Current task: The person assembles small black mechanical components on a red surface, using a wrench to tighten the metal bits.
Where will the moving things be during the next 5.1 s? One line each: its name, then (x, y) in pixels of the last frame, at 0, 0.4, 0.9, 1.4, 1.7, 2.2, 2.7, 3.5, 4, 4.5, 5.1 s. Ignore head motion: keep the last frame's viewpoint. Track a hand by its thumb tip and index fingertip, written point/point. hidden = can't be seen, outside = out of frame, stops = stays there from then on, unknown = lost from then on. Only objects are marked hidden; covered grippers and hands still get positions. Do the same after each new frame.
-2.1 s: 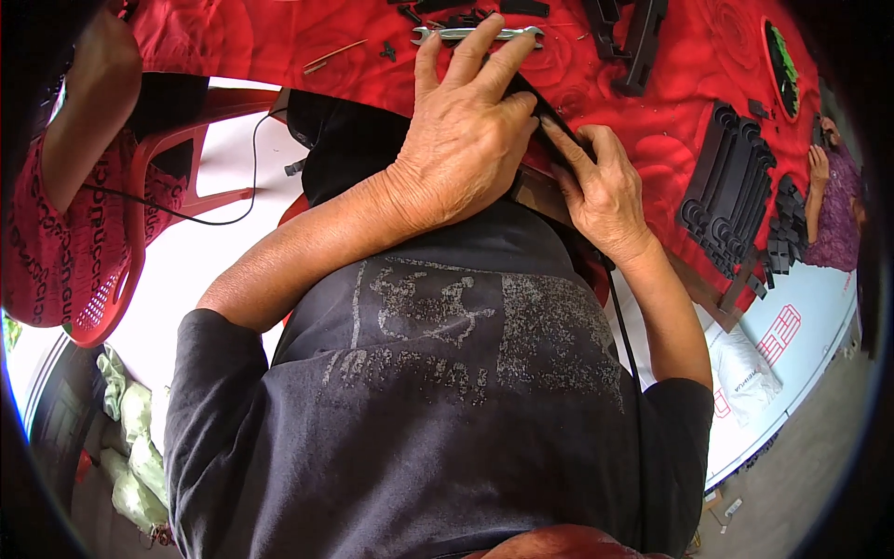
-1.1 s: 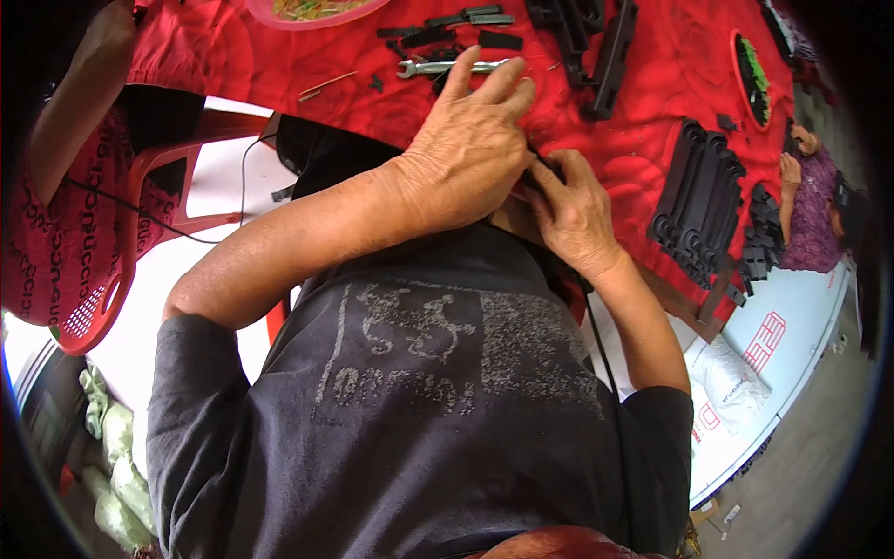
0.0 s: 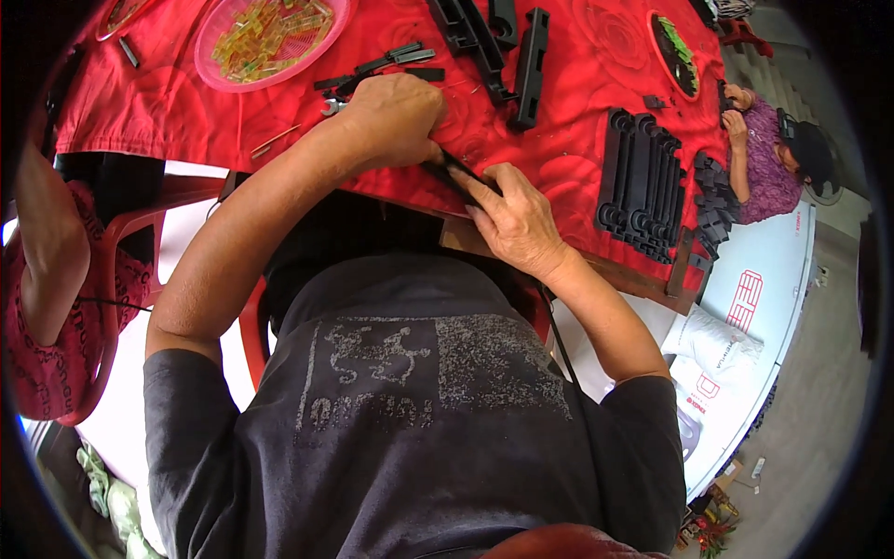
long black plastic housing: (450, 168) (456, 173) (459, 174) (459, 175) (460, 175) (457, 176) (456, 173) (457, 172) (449, 170) (443, 164) (456, 151)
left hand: (428, 155)/(414, 130) (432, 152)/(414, 128) (433, 153)/(415, 128) (434, 158)/(419, 124) (443, 136)/(420, 108) (440, 146)/(420, 112) (436, 140)/(416, 108) (434, 153)/(409, 124) (431, 154)/(405, 124) (436, 129)/(417, 102) (433, 96)/(420, 80)
right hand: (476, 209)/(457, 172) (482, 212)/(479, 185) (484, 211)/(477, 188) (484, 209)/(478, 187) (485, 210)/(479, 188) (483, 207)/(478, 187) (483, 209)/(476, 182) (483, 205)/(466, 177) (464, 202)/(461, 171) (458, 164)/(464, 157) (472, 157)/(482, 154)

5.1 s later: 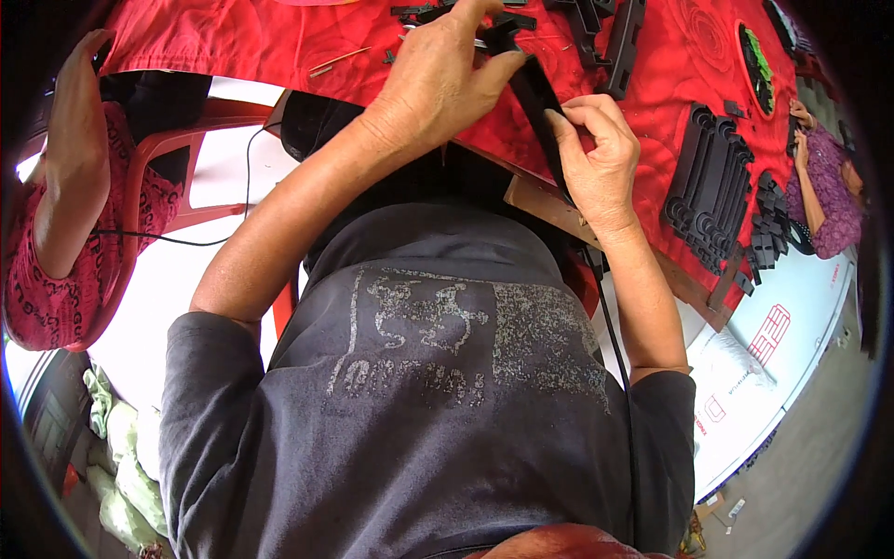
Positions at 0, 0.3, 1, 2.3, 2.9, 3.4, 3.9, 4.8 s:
long black plastic housing: (538, 105) (565, 85) (584, 143) (584, 181) (580, 178) (581, 175) (575, 168) (572, 184)
left hand: (523, 42)/(509, 23) (581, 106)/(536, 101) (595, 150)/(581, 157) (584, 193)/(565, 201) (598, 184)/(565, 214) (600, 180)/(566, 217) (589, 179)/(567, 216) (577, 194)/(562, 204)
right hand: (551, 116)/(563, 114) (576, 105)/(585, 106) (655, 95)/(635, 72) (661, 124)/(654, 105) (643, 118)/(643, 103) (630, 118)/(638, 102) (616, 112)/(629, 94) (639, 118)/(632, 99)

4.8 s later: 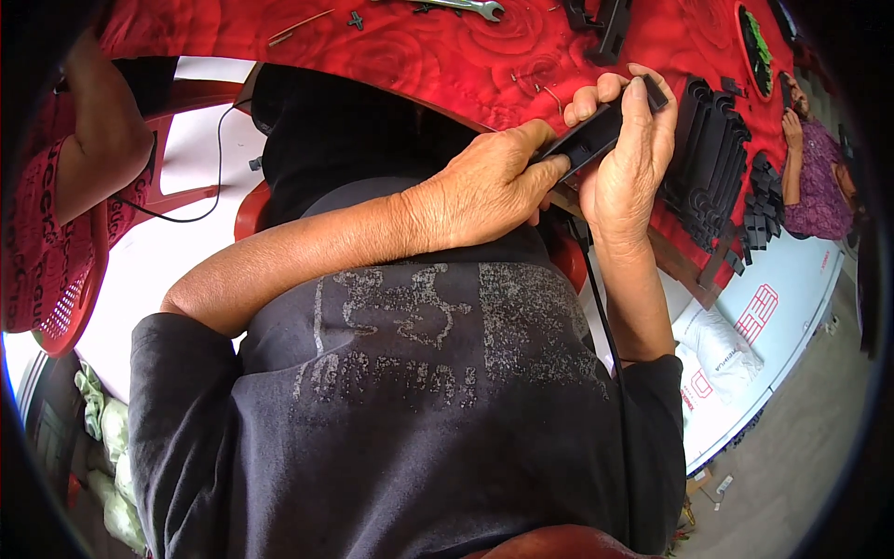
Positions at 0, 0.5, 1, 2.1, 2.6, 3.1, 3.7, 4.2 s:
left hand: (566, 164)/(550, 174) (575, 161)/(560, 167) (576, 164)/(559, 160) (568, 152)/(555, 193) (551, 179)/(543, 179) (542, 187)/(542, 183) stops
right hand: (638, 86)/(629, 66) (635, 87)/(630, 68) (624, 91)/(623, 77) (607, 83)/(621, 64) (624, 90)/(631, 72) (631, 92)/(634, 77) (639, 86)/(640, 71) (637, 86)/(636, 73)

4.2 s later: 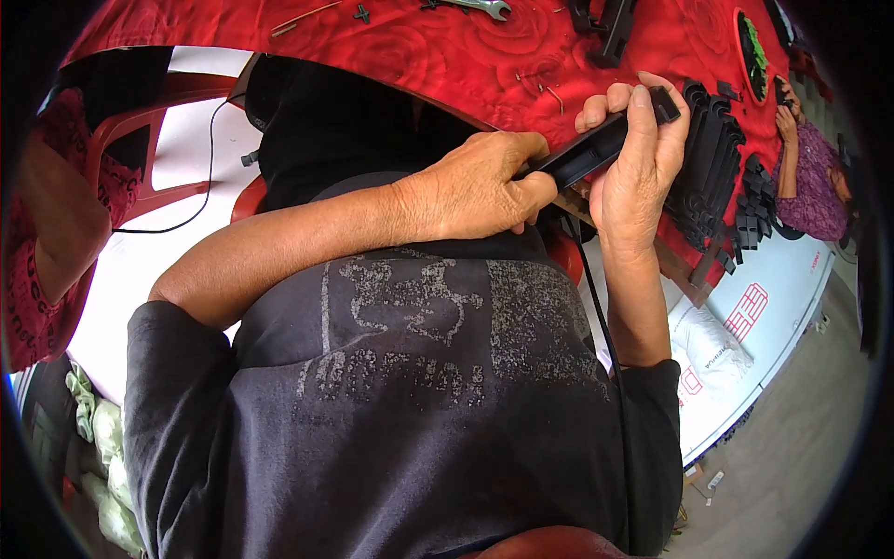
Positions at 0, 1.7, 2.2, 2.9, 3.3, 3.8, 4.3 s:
long black plastic housing: (570, 164) (573, 155) (574, 150) (577, 133) (582, 142) (584, 159) (592, 153)
left hand: (546, 183)/(540, 188) (578, 169)/(558, 170) (580, 162)/(565, 175) (573, 148)/(565, 186) (576, 155)/(560, 152) (550, 166)/(608, 142) (539, 165)/(598, 143)
right hand: (640, 89)/(638, 77) (635, 97)/(631, 75) (629, 97)/(634, 83) (612, 84)/(631, 64) (630, 89)/(638, 74) (664, 101)/(646, 83) (662, 94)/(647, 81)

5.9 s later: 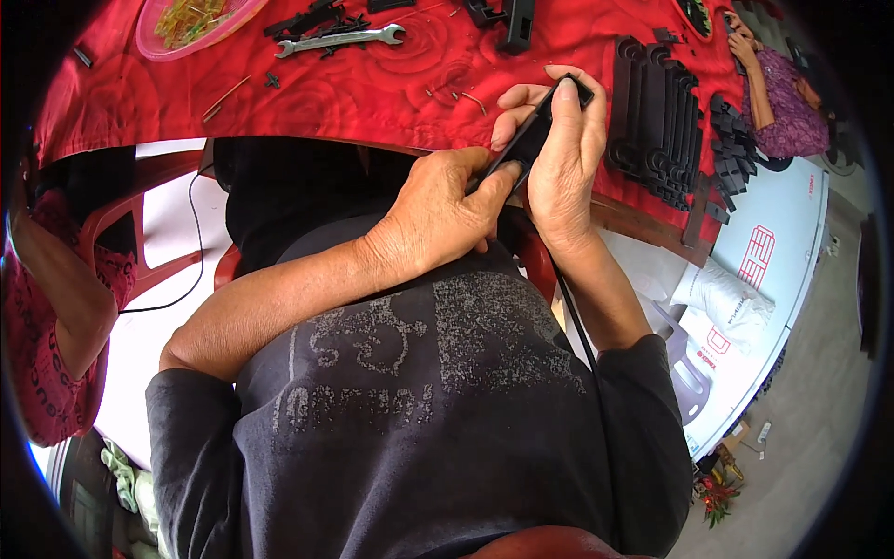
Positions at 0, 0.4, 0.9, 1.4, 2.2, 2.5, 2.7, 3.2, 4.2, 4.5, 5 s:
long black plastic housing: (511, 159) (533, 158) (658, 76) (637, 95) (655, 95) (653, 93) (654, 104) stops
long black plastic housing: (518, 17) (518, 17) (518, 17) (518, 17) (518, 17) (518, 17) (518, 17) outside (545, 43) (530, 53) (497, 76)
left hand: (514, 171)/(495, 201) (530, 158)/(501, 191) (491, 72)/(474, 33) (456, 103)/(453, 93) (455, 110)/(454, 97) (454, 110)/(455, 98) (453, 110)/(456, 97) (455, 114)/(459, 99) (450, 107)/(452, 94) (357, 12)/outside outside
right hand: (571, 81)/(544, 68) (578, 149)/(586, 93) (682, 144)/(702, 155) (636, 140)/(652, 165) (642, 141)/(657, 143) (649, 141)/(665, 128) (653, 123)/(674, 116) (493, 21)/(540, 7) (573, 85)/(551, 78) (556, 104)/(535, 91) (518, 140)/(505, 105)

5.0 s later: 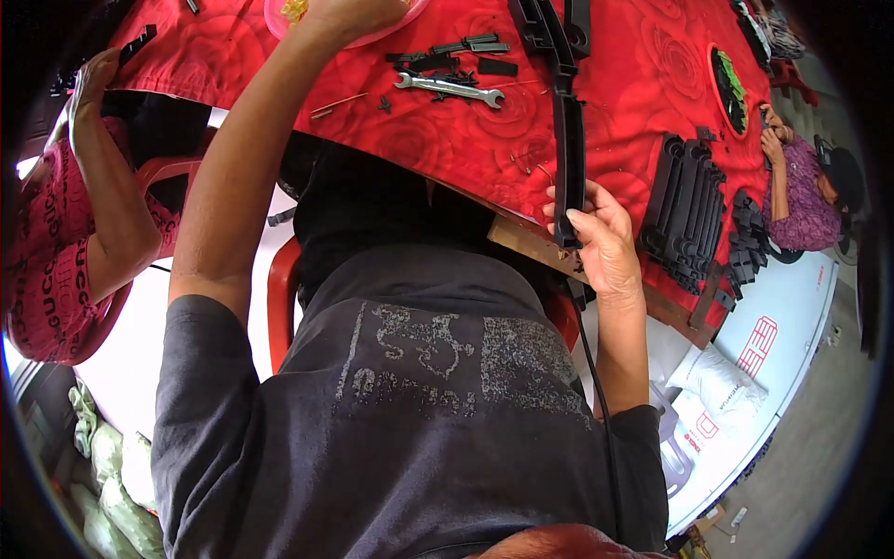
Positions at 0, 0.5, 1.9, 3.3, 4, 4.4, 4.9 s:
long black plastic housing: (568, 157) (564, 160) (554, 167) (555, 169) (560, 171) (558, 171) (562, 164)
left hand: outside/(378, 4) (408, 3)/(389, 8) (545, 147)/(547, 136) (538, 170)/(546, 152) (541, 174)/(554, 151) (541, 190)/(553, 161) (540, 177)/(555, 136)
right hand: (571, 213)/(565, 180) (565, 220)/(558, 175) (558, 211)/(550, 173) (544, 204)/(551, 178) (548, 206)/(556, 178) (546, 205)/(553, 180) (554, 196)/(564, 165)

